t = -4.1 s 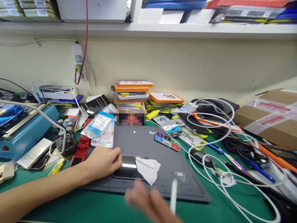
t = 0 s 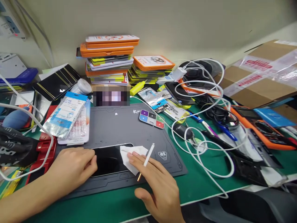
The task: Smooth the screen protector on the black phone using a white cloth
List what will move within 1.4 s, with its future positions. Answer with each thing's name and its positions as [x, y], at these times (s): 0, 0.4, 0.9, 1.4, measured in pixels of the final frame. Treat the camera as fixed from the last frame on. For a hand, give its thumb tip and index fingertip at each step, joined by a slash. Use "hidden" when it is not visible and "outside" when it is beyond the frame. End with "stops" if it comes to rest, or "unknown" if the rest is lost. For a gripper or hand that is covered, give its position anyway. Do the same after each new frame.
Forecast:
white cloth: [133, 157] [135, 158] [134, 159] [128, 171]
white cigarette: [146, 162] [147, 160] [147, 160] [140, 170]
left hand: [92, 155]/[86, 167] [93, 151]/[86, 163] [89, 147]/[95, 144] [83, 152]/[98, 144]
right hand: [135, 194]/[129, 160] [129, 189]/[130, 160] [126, 182]/[130, 158] [125, 196]/[125, 176]

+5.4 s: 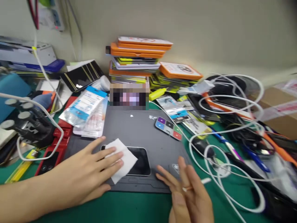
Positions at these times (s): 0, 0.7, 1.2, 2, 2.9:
white cloth: [121, 159] [140, 167] [105, 179] [138, 174] [149, 163]
white cigarette: [197, 185] [202, 195] [205, 215] [199, 219] [210, 207]
left hand: [114, 188]/[126, 167] [140, 202]/[146, 171] [102, 198]/[111, 176] [136, 191]/[143, 172] [150, 183]/[159, 165]
right hand: [180, 191]/[193, 170] [184, 201]/[182, 169] outside/[176, 173] outside/[168, 186] outside/[180, 184]

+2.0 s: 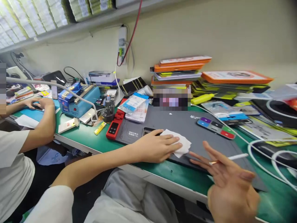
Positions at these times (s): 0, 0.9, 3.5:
white cloth: [177, 142] [188, 132] [156, 131]
white cigarette: [230, 159] [241, 150] [234, 154]
left hand: [174, 150]/[182, 145] [188, 144]/[200, 138] [148, 140]/[157, 122]
right hand: [247, 164]/[205, 146] [247, 160]/[215, 139] [205, 154]/[216, 142]

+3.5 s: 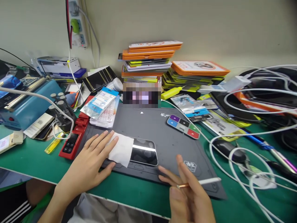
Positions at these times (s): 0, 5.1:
left hand: [112, 160]/[119, 138] [110, 131]/[110, 135]

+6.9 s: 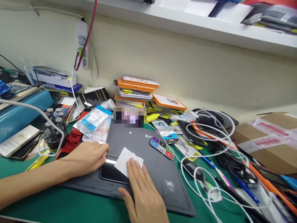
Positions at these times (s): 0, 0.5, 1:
white cloth: [128, 163] [134, 164] [136, 173]
left hand: [105, 152]/[104, 155] [106, 151]/[105, 155] [112, 143]/[111, 144]
right hand: [120, 188]/[129, 162] [123, 191]/[136, 165] [129, 198]/[137, 173]

